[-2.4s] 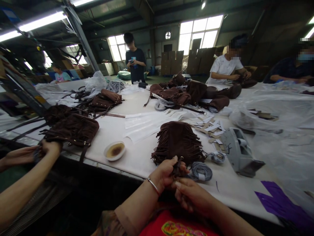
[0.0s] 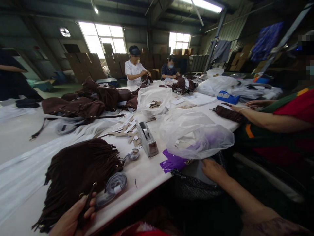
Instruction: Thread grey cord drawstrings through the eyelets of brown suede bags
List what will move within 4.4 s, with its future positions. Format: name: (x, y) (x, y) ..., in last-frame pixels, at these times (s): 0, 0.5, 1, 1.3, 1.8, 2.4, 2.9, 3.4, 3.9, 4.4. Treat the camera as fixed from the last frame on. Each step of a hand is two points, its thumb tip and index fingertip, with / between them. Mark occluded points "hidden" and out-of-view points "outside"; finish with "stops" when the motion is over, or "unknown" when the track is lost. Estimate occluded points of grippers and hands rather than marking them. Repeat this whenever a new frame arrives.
brown fringed suede bag: (79, 177) (69, 182) (61, 188) (60, 191) (58, 192) (51, 194) (59, 192) (76, 184) (80, 181) (79, 183)
white tissue sheet: hidden (112, 205) (93, 213) (104, 219) (73, 231) outside outside (90, 223) (92, 226) (90, 229)
left hand: (90, 199)/(93, 195) (74, 203)/(87, 204) (81, 218)/(83, 215) (69, 228)/(73, 217) outside/(75, 225) outside/(48, 235) outside (82, 212)/(86, 224) (89, 213)/(92, 215) (86, 222)/(87, 222)
right hand: (205, 167)/(204, 169) (120, 193)/(125, 196) (95, 207)/(101, 201) (107, 210)/(108, 208) (67, 225)/(79, 217) (63, 231)/(77, 219) (75, 226)/(87, 216) (82, 220)/(86, 219) (92, 216)/(93, 223) (86, 221)/(91, 223)

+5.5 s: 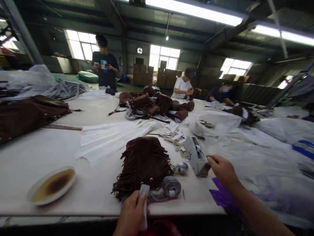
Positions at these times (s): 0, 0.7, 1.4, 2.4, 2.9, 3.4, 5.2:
piece of clear tape: hidden (210, 171) (149, 197) (144, 194) hidden hidden hidden
left hand: (147, 192)/(146, 202) (148, 192)/(146, 197) (144, 196)/(145, 205) (140, 197)/(142, 196) (142, 192)/(142, 194) (141, 191)/(141, 195) unknown
right hand: (206, 160)/(204, 160) (210, 169)/(211, 175) (153, 197)/(156, 206) (146, 196)/(146, 200) (144, 194)/(149, 200) (143, 193)/(149, 200) (207, 157)/(206, 158)

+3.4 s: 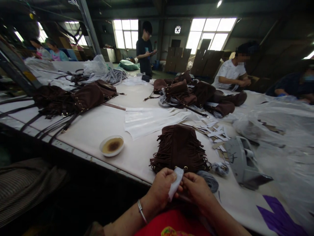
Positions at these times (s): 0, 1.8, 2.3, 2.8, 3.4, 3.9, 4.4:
piece of clear tape: hidden hidden (268, 174) (228, 177) (178, 181) (176, 184) hidden
right hand: (180, 176)/(183, 183) (269, 166)/(264, 167) (273, 176)/(268, 176) unknown

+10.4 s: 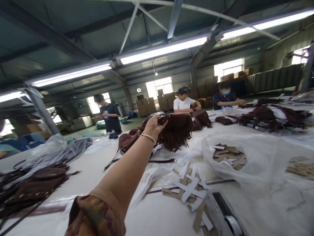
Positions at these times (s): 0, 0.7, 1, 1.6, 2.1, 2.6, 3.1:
brown suede drawstring bag: (174, 131) (133, 144) outside outside outside outside outside
left hand: (161, 116)/(159, 115) (44, 150)/(46, 154) outside outside outside outside outside

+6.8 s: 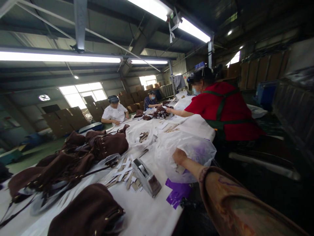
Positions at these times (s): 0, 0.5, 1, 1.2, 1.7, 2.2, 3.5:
brown suede drawstring bag: (87, 213) (87, 213) outside outside outside outside outside
white tissue sheet: hidden (176, 164) (140, 223) outside outside outside outside

